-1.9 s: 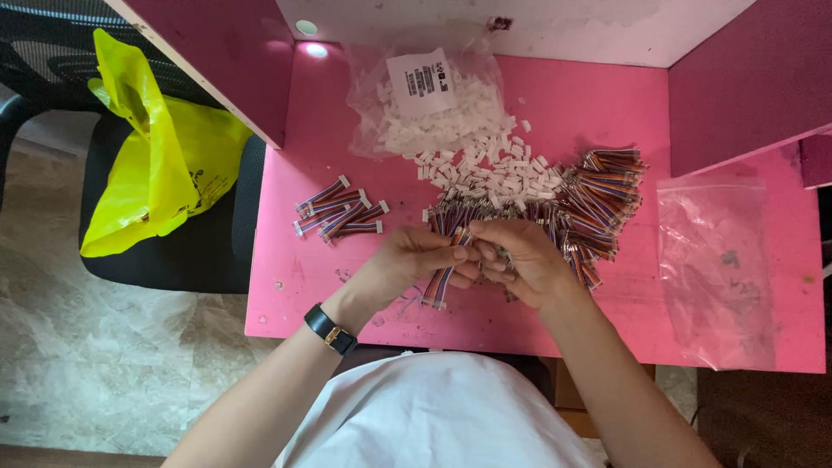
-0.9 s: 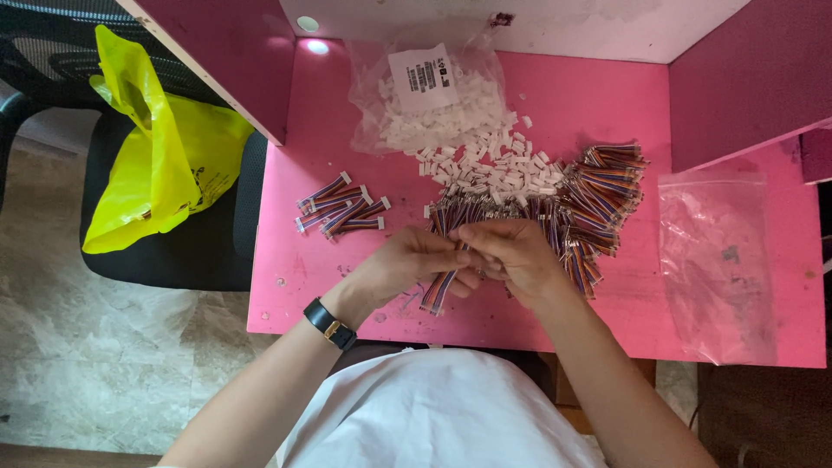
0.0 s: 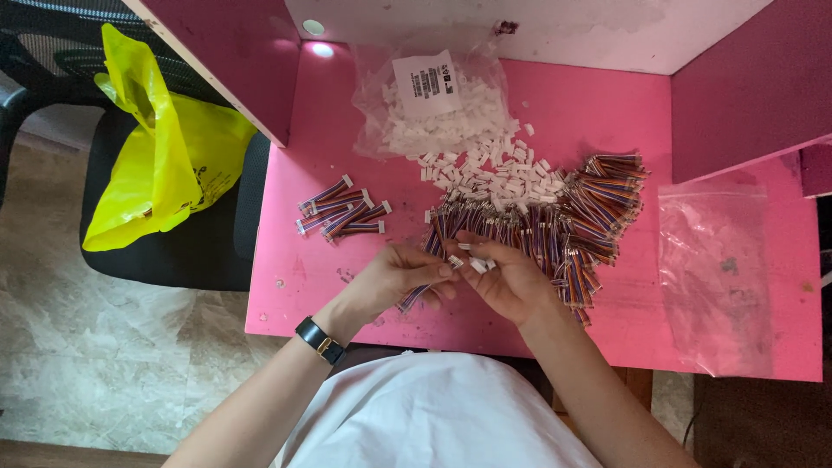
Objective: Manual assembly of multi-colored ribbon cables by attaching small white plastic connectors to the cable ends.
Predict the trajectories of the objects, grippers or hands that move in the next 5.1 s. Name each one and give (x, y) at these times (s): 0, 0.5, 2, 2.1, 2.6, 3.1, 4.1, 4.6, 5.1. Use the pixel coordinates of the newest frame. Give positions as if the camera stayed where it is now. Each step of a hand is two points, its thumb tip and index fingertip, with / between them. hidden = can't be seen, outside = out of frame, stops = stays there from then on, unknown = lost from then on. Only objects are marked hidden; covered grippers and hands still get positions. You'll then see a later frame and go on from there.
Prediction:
multi-colored ribbon cable: (425, 286) (423, 285) (402, 289) (402, 287) (419, 282) (428, 276) (342, 196) stops
small white plastic connector: (455, 261) (456, 260) (448, 276) (449, 275) (453, 270) (452, 274) (361, 178) stops
left hand: (445, 270)/(451, 272) (447, 270)/(455, 271) (440, 288)/(442, 285) (442, 284)/(441, 285) (446, 277)/(451, 286) (436, 277)/(434, 292) (448, 276)/(434, 282) (435, 238)/(437, 248) (443, 228)/(453, 238)
right hand: (475, 247)/(463, 234) (466, 260)/(450, 252) (468, 276)/(455, 258) (465, 275)/(455, 257) (461, 274)/(458, 258) (455, 278)/(453, 262) (480, 261)/(477, 246) (460, 269)/(459, 274) (456, 276)/(455, 283)

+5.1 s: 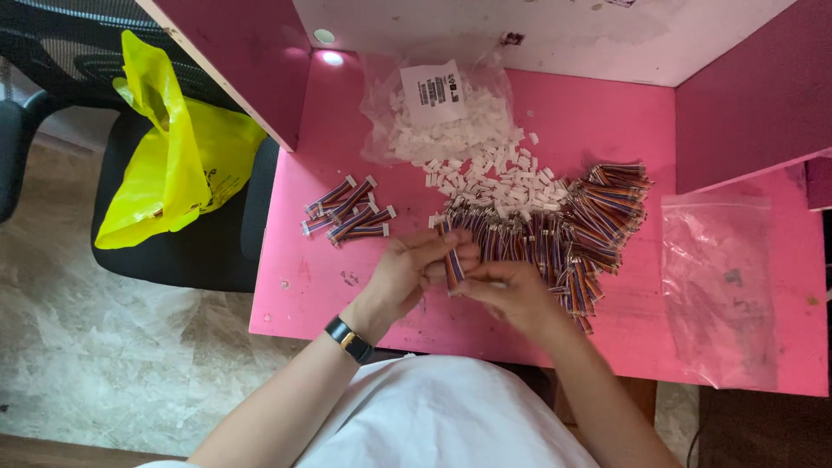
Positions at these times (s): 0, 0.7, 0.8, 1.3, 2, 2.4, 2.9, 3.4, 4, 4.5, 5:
multi-colored ribbon cable: (452, 260) (447, 290) (445, 287) (430, 299) (425, 305) (421, 298) (421, 296) (435, 287) (441, 273) (437, 277) (422, 244)
small white plastic connector: hidden hidden hidden (467, 273) (470, 289) (472, 287) (469, 285) (468, 285) (466, 276) (460, 284) (446, 247)
left hand: (454, 232)/(463, 243) (471, 268)/(475, 275) (465, 261)/(471, 264) (455, 287)/(464, 288) (456, 299)/(461, 303) (453, 297)/(455, 302) (452, 295)/(456, 293) (454, 290)/(453, 297) (448, 282)/(447, 287) (441, 285)/(451, 293) (425, 253)/(426, 257)
right hand: (465, 281)/(464, 288) (476, 244)/(470, 249) (483, 237)/(470, 237) (480, 269)/(466, 259) (482, 295)/(468, 282) (484, 292)/(470, 279) (481, 288)/(468, 273) (471, 288)/(468, 276) (465, 282)/(466, 269) (456, 291)/(457, 275) (477, 274)/(477, 271)

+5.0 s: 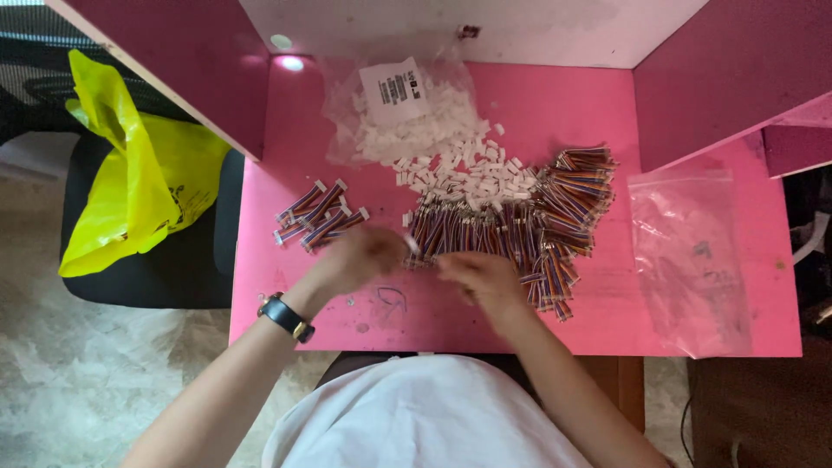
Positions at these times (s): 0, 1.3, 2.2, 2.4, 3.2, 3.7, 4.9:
multi-colored ribbon cable: (387, 242) (342, 196) stops
multi-colored ribbon cable: hidden (465, 253) (443, 289) (441, 290) (430, 278) (413, 276) (403, 294)
small white plastic connector: (411, 243) (361, 182) stops
small white plastic connector: hidden hidden hidden hidden (452, 241) (439, 243) (456, 276)
left hand: (395, 251)/(398, 254) (464, 260)/(471, 261) (466, 268)/(461, 284) (460, 269)/(459, 282) (451, 255)/(457, 253) (432, 259)/(440, 253) (437, 292)/(444, 290)
right hand: (450, 266)/(451, 263) (465, 274)/(460, 277) (466, 244)/(460, 258) (465, 246)/(457, 257) (460, 228)/(460, 257) (475, 249)/(460, 245) (471, 278)/(454, 265)

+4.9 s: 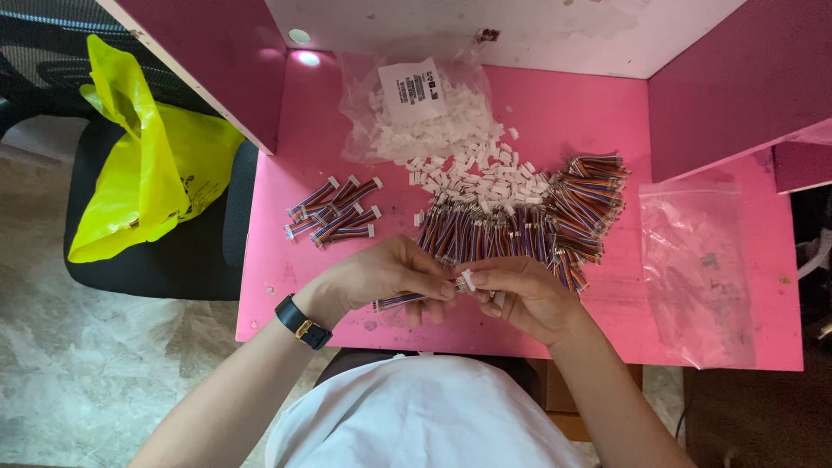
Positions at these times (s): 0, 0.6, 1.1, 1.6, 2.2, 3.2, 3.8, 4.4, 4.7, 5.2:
multi-colored ribbon cable: (413, 295) (410, 295) (424, 281) (428, 275) (428, 265) hidden hidden hidden hidden hidden
multi-colored ribbon cable: hidden hidden hidden hidden hidden hidden hidden (492, 273) (481, 268) (485, 255)
small white plastic connector: (467, 279) (459, 280) (458, 274) (454, 279) (452, 270) hidden hidden hidden hidden hidden
left hand: (449, 294)/(455, 293) (447, 293)/(450, 290) (445, 280)/(447, 290) (435, 283)/(440, 295) (445, 273)/(431, 273) (439, 261)/(442, 261) (487, 277)/(489, 275) (489, 254)/(495, 268) (485, 269)/(481, 270) (493, 275)/(496, 280)
right hand: (481, 282)/(464, 269) (476, 286)/(461, 271) (466, 281)/(462, 268) (450, 289)/(450, 276) (451, 277)/(451, 264) (515, 294)/(526, 299) (534, 274)/(534, 288) (504, 289)/(508, 281) (487, 299)/(489, 306) (494, 287)/(491, 295)

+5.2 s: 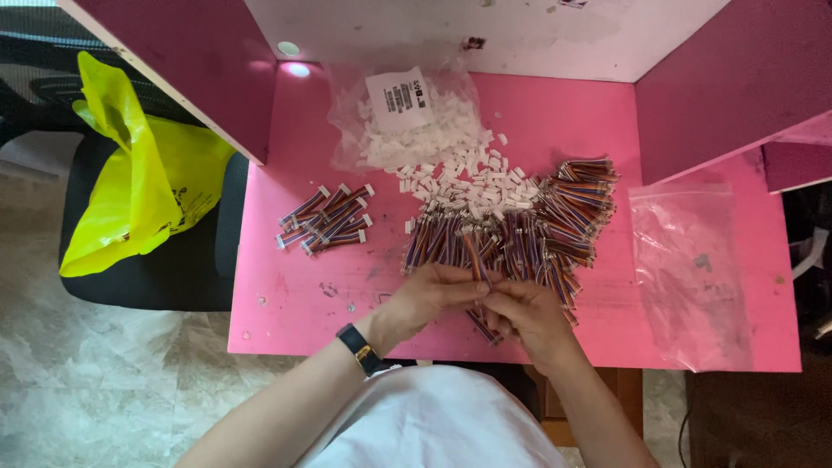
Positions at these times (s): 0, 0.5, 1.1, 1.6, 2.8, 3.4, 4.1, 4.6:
multi-colored ribbon cable: (476, 260) (449, 274) (437, 309) (446, 279) (418, 302) (413, 311) stops
small white plastic connector: hidden hidden hidden (466, 258) (460, 287) (461, 295) stops
left hand: (483, 281)/(488, 286) (451, 245)/(463, 240) (467, 280)/(470, 296) (457, 265)/(469, 275) (446, 297)/(453, 302) (444, 303)/(447, 312) (450, 300)/(452, 307) (447, 302)/(450, 302)
right hand: (486, 292)/(483, 301) (471, 296)/(467, 304) (463, 263)/(456, 261) (477, 247)/(466, 243) (470, 293)/(452, 277) (478, 297)/(460, 283) stops

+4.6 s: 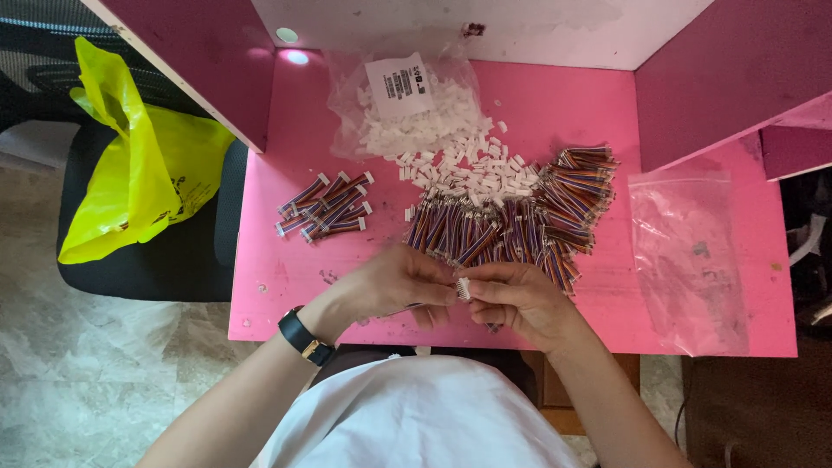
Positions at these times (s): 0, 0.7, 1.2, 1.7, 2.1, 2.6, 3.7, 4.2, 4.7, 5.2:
multi-colored ribbon cable: (419, 302) (427, 286) (424, 276) (373, 243) hidden hidden hidden hidden hidden hidden
multi-colored ribbon cable: (491, 325) (491, 325) (491, 325) (491, 325) (474, 319) (458, 300) (439, 305) (423, 296) (425, 303) (414, 315)
small white plastic connector: (463, 287) (453, 285) (449, 278) (400, 240) hidden hidden hidden hidden hidden hidden
small white plastic connector: hidden hidden hidden hidden hidden hidden hidden (454, 252) (463, 264) (467, 284)
left hand: (450, 294)/(453, 294) (438, 289)/(443, 298) (436, 284)/(435, 301) (384, 247)/(387, 258) (389, 256)/(391, 245) (451, 289)/(457, 295) (461, 275)/(468, 288) (448, 268)/(455, 269) (454, 281)/(459, 284) (452, 300)/(456, 302)
right hand: (481, 290)/(469, 275) (454, 294)/(452, 278) (450, 286)/(449, 271) (488, 286)/(487, 285) (487, 341)/(497, 333) (468, 307)/(476, 323) (472, 254)/(464, 263) (483, 263)/(467, 239) (486, 262)/(466, 255) (483, 287)/(470, 275)

